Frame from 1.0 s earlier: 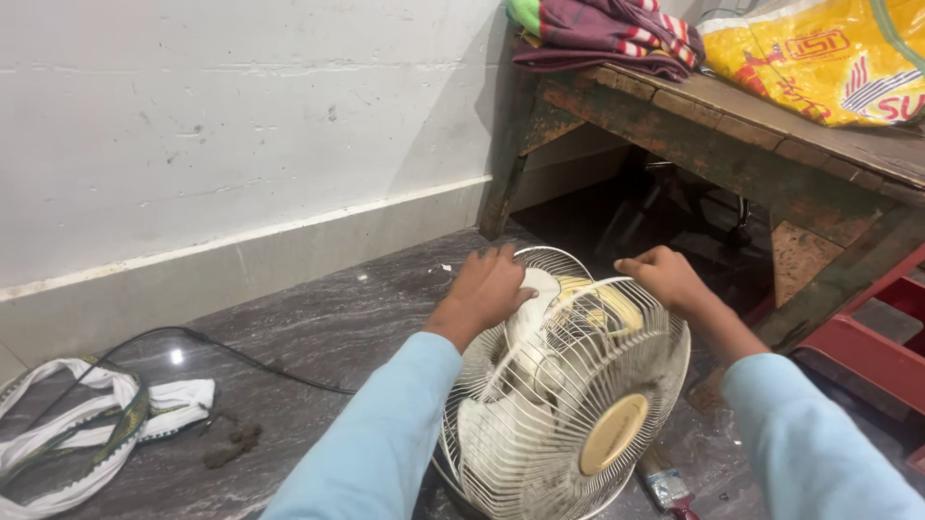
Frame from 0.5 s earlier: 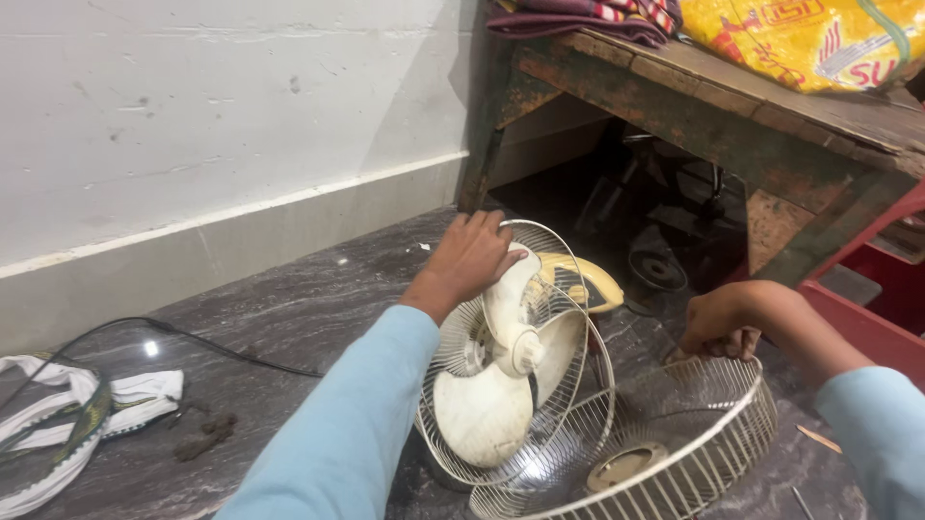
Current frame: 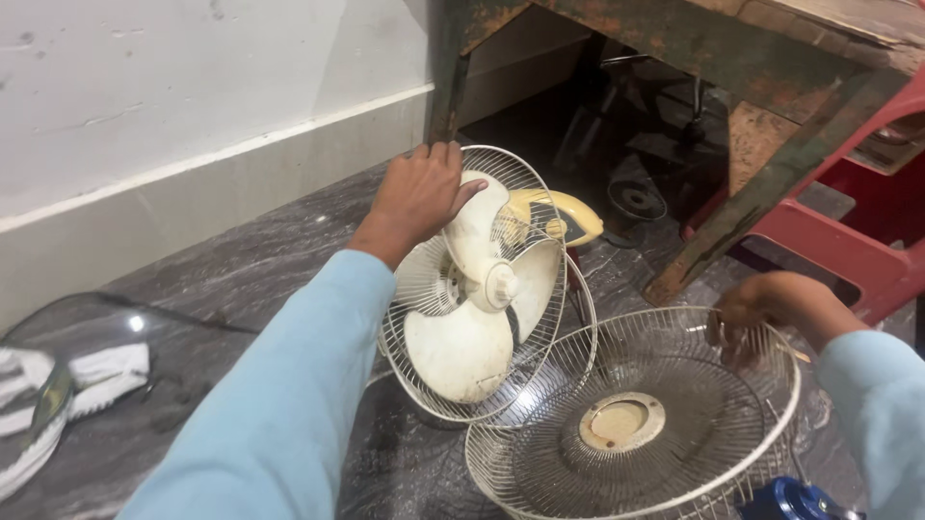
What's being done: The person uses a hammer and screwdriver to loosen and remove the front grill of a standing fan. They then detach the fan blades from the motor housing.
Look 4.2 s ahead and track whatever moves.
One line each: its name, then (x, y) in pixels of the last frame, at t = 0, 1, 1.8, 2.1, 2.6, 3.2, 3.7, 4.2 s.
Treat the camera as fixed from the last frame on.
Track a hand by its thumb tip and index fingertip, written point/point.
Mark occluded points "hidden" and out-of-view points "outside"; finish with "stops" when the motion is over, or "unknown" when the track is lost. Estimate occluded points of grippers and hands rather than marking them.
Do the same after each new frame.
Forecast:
front wire fan grill: (630, 416) (725, 347) (673, 377) stops
left hand: (484, 188)/(445, 159) (468, 180)/(459, 142) (452, 170)/(427, 143) (474, 247)/(437, 197) (455, 221)/(433, 204) (461, 232)/(456, 258) stops
right hand: (751, 343)/(761, 343) (820, 278)/(826, 275) (484, 287)/(513, 289) (488, 296)/(504, 282) (494, 296)/(489, 277) (485, 293)/(504, 292) (492, 291)/(501, 283) (535, 287)/(518, 268)

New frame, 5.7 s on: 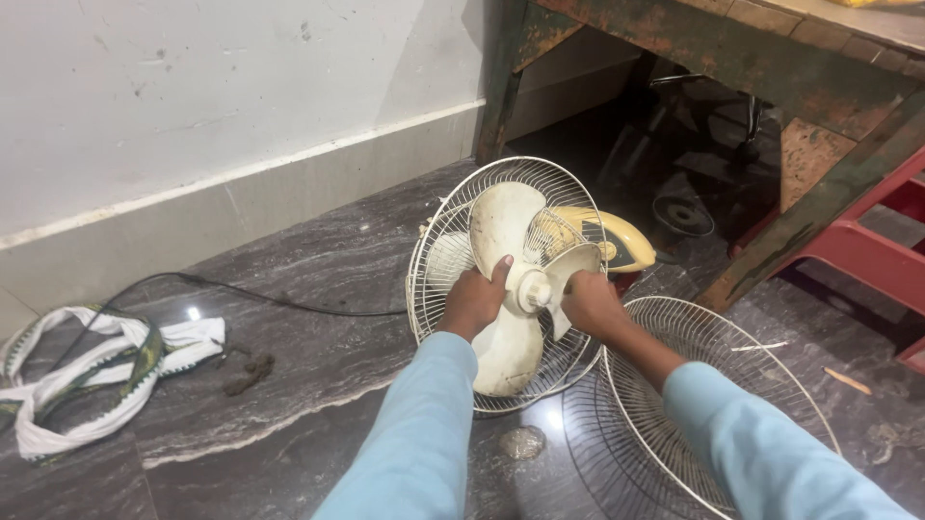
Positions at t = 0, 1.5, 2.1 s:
white blade lock cap: (538, 293) (559, 362) (604, 446)
left hand: (509, 258)/(490, 282) (505, 261)/(490, 284) (520, 286)/(501, 275)
right hand: (568, 300)/(566, 294) (541, 336)/(552, 350) (558, 303)/(566, 294)

